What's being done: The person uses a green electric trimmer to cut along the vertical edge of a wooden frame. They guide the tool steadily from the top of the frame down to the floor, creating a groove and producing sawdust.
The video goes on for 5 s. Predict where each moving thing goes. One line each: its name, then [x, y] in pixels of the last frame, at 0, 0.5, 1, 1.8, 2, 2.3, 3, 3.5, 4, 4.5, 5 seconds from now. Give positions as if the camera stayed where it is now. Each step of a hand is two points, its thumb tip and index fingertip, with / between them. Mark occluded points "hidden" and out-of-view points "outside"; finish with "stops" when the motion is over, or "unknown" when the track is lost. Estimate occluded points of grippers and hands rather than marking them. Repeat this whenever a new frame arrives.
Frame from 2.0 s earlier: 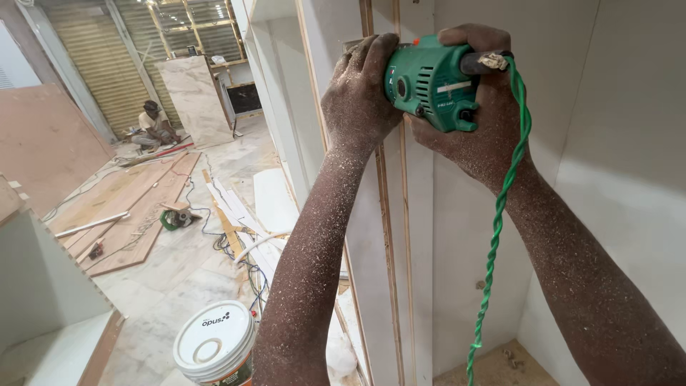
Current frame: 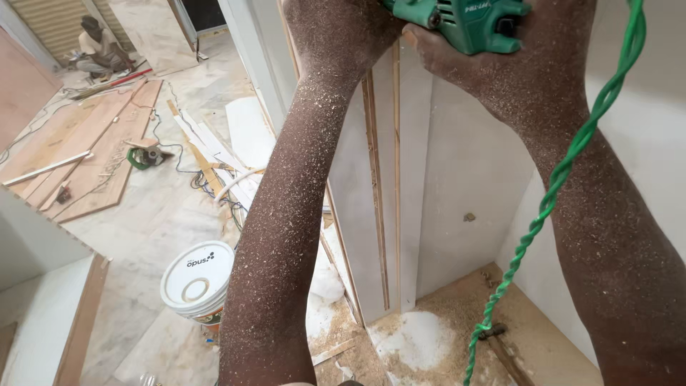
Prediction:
green electric trimmer: [456, 13] [452, 19] [445, 22] [442, 21] [441, 16] [436, 5] [428, 8] [425, 12] [425, 15] [424, 17] [426, 22]
left hand: [412, 5]/[374, 3] [412, 9]/[374, 4] [414, 12]/[375, 6] [428, 28]/outside [431, 22]/outside [430, 10]/outside [412, 14]/outside [417, 14]/outside [412, 16]/outside [415, 11]/outside [405, 13]/outside

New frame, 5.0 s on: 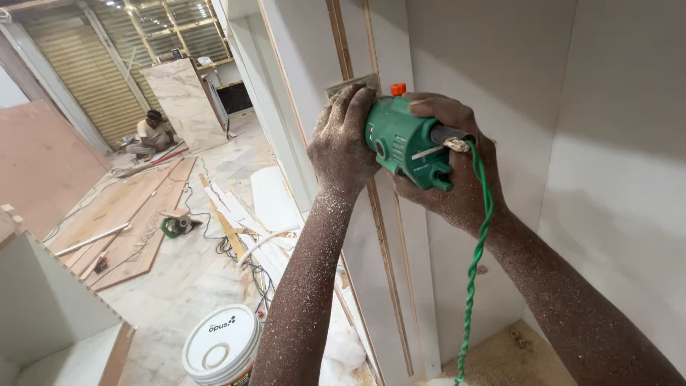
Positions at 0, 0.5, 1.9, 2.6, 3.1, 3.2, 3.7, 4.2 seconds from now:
green electric trimmer: [405, 138] [405, 141] [415, 150] [416, 153] [418, 157] [418, 158] [418, 162] [426, 168]
left hand: [392, 126]/[368, 88] [395, 130]/[370, 92] [410, 139]/[378, 102] [412, 147]/[378, 103] [414, 148]/[380, 109] [415, 146]/[381, 109] [418, 152]/[381, 114] [414, 154]/[383, 127]
right hand: [389, 174]/[418, 109] [389, 177]/[420, 111] [396, 183]/[428, 132] [396, 188]/[429, 135] [397, 190]/[429, 143] [397, 190]/[430, 144] [402, 195]/[432, 148] [416, 206]/[444, 159]

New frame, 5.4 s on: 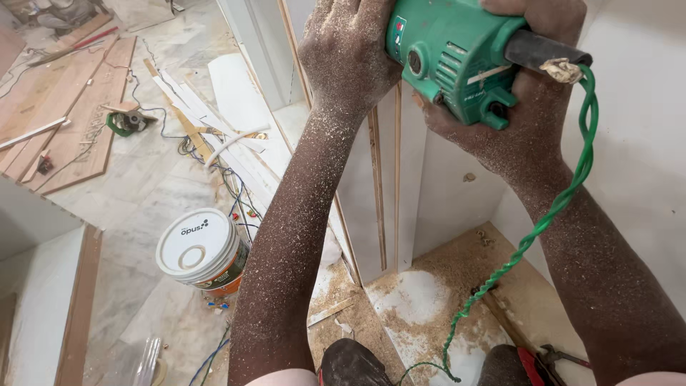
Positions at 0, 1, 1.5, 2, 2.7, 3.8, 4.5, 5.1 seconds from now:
green electric trimmer: [447, 54] [441, 55] [439, 59] [439, 60] [439, 62] [435, 65] [425, 60] [421, 72]
left hand: [426, 39]/outside [414, 38]/outside [412, 40]/outside [411, 47]/outside [416, 49]/outside [403, 28]/outside [419, 31]/outside [398, 32]/[388, 1]
right hand: [428, 104]/[486, 32] [407, 98]/[482, 21] [404, 100]/[480, 22] [407, 107]/[480, 26] [408, 110]/[479, 22] [419, 112]/[484, 30] [408, 129]/[471, 41] [408, 129]/[462, 48]

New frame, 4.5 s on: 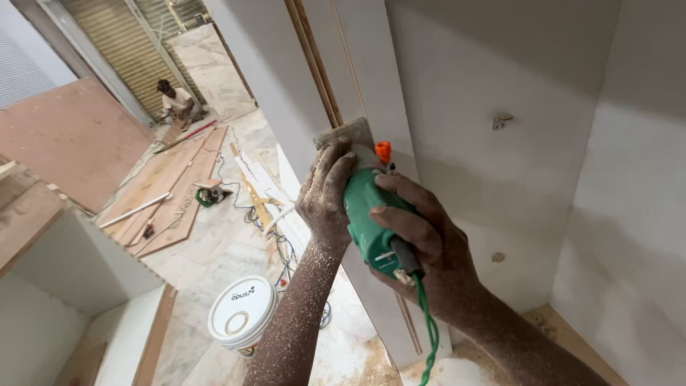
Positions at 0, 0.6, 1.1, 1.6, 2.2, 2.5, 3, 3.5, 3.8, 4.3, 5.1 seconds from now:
green electric trimmer: [371, 208] [372, 214] [372, 214] [370, 215] [376, 221] [375, 223] [378, 224] [384, 228] [384, 229] [386, 232] [414, 237]
left hand: [377, 176]/[349, 154] [364, 174]/[349, 158] [369, 175]/[352, 157] [372, 185]/[349, 161] [375, 189]/[354, 164] [375, 190]/[353, 165] [379, 191]/[358, 166] [385, 196]/[363, 171] [385, 195]/[363, 172] [388, 199]/[366, 175] [404, 206]/[371, 179]
right hand: [360, 262]/[379, 214] [359, 263]/[374, 218] [358, 266]/[376, 219] [363, 268]/[376, 221] [361, 265]/[377, 223] [360, 269]/[377, 228] [362, 271]/[382, 229] [369, 278]/[387, 236] [369, 279]/[388, 237] [371, 281]/[389, 242] [434, 262]/[432, 203]

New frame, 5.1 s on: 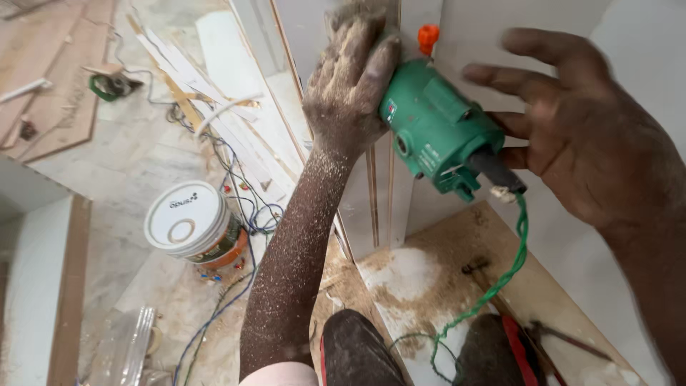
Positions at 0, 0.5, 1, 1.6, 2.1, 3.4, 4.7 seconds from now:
left hand: [415, 81]/[390, 37] [424, 83]/[405, 38] [421, 86]/[407, 40] [419, 90]/[406, 44] [405, 121]/[365, 74] [377, 49]/[398, 57] [376, 64]/[400, 67]
right hand: [496, 134]/[489, 64] [415, 124]/[423, 53] [418, 116]/[423, 57] [415, 122]/[416, 59] [415, 110]/[427, 46] [410, 114]/[418, 59] [396, 123]/[415, 66]

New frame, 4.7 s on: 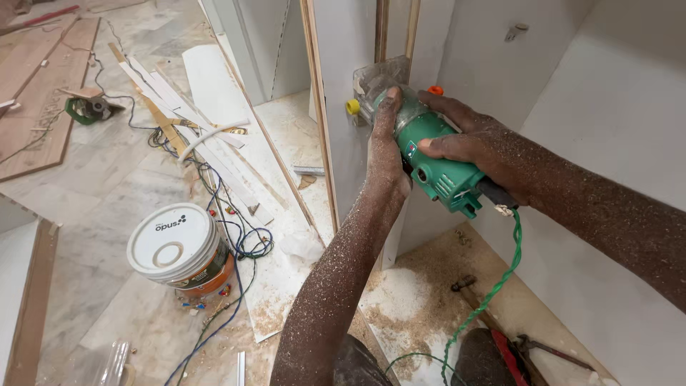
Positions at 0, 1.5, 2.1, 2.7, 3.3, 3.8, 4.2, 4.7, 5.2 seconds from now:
green electric trimmer: [429, 150] [426, 157] [425, 160] [424, 162] [422, 164] [422, 167] stops
left hand: [388, 94]/[403, 97] [386, 103]/[400, 107] [386, 106]/[401, 110] [387, 109]/[400, 113] [385, 113]/[400, 117] [385, 116]/[398, 119] [385, 118]/[401, 120] stops
right hand: [417, 143]/[423, 96] [416, 152]/[420, 106] [419, 156]/[421, 110] [414, 158]/[419, 112] [413, 161]/[420, 119] [414, 166]/[420, 119] stops

